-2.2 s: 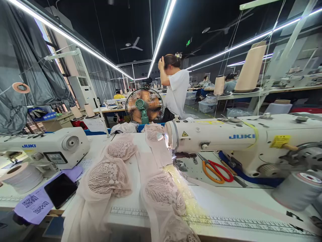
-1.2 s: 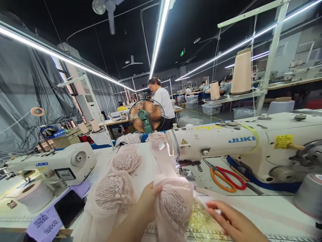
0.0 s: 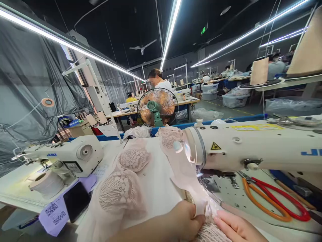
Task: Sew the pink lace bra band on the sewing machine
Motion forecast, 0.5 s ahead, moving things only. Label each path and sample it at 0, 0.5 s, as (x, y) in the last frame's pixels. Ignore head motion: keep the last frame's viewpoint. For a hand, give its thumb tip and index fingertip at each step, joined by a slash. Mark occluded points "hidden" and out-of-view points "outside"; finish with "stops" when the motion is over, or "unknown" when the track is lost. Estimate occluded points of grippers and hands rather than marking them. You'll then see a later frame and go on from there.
pink lace bra: (209, 229) (216, 241)
left hand: (203, 220)/(200, 230) (197, 217)/(201, 215)

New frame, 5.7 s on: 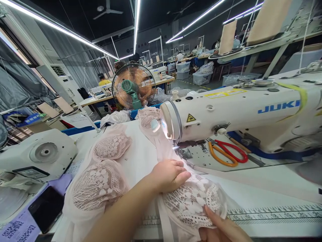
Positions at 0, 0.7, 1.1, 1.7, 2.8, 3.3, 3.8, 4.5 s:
pink lace bra: (191, 208) (181, 203) (174, 198) (167, 194) (161, 190) (160, 192) (161, 188) (161, 186)
left hand: (188, 174)/(187, 176) (193, 183)/(186, 167) (188, 177)/(182, 163) (184, 180)/(175, 161) (185, 201)/(182, 192) (180, 182)/(183, 176) (179, 173)/(178, 168) (169, 164)/(177, 160)

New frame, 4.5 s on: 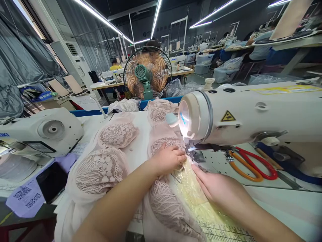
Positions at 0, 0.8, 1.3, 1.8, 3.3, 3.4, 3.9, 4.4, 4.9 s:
pink lace bra: (164, 183) (167, 180) (171, 176) (170, 179) (175, 180) (175, 180) (177, 180) (176, 177) (176, 177)
left hand: (177, 162)/(186, 160) (190, 205)/(189, 202) (181, 161)/(176, 161) (183, 163)/(188, 157) (176, 174)/(181, 164) (177, 173)/(181, 164) (189, 173)/(183, 166) (191, 167)/(184, 161) (190, 166)/(184, 160)
right hand: (202, 179)/(192, 165) (215, 183)/(208, 182) (200, 198)/(193, 182) (197, 204)/(189, 203) (207, 195)/(192, 179) (207, 194)/(191, 179) (206, 190)/(192, 175) (204, 183)/(191, 171) (205, 183)/(191, 169)

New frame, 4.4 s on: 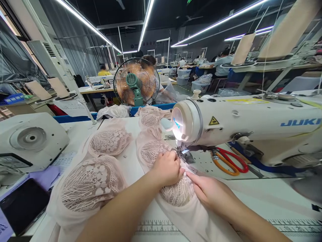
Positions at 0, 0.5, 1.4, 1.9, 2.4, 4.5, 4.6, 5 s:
pink lace bra: (171, 182) (171, 181) (172, 176) (172, 168) (168, 159) (160, 137) (159, 137) (158, 135)
left hand: (184, 170)/(177, 164) (184, 168)/(177, 163) (193, 190)/(176, 175) (177, 190)/(170, 162) (171, 179)/(163, 155) (182, 182)/(182, 179) (180, 178)/(180, 177) (173, 168)/(179, 168)

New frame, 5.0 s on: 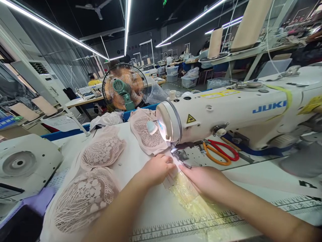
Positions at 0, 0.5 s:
left hand: (168, 170)/(174, 168) (177, 180)/(176, 171)

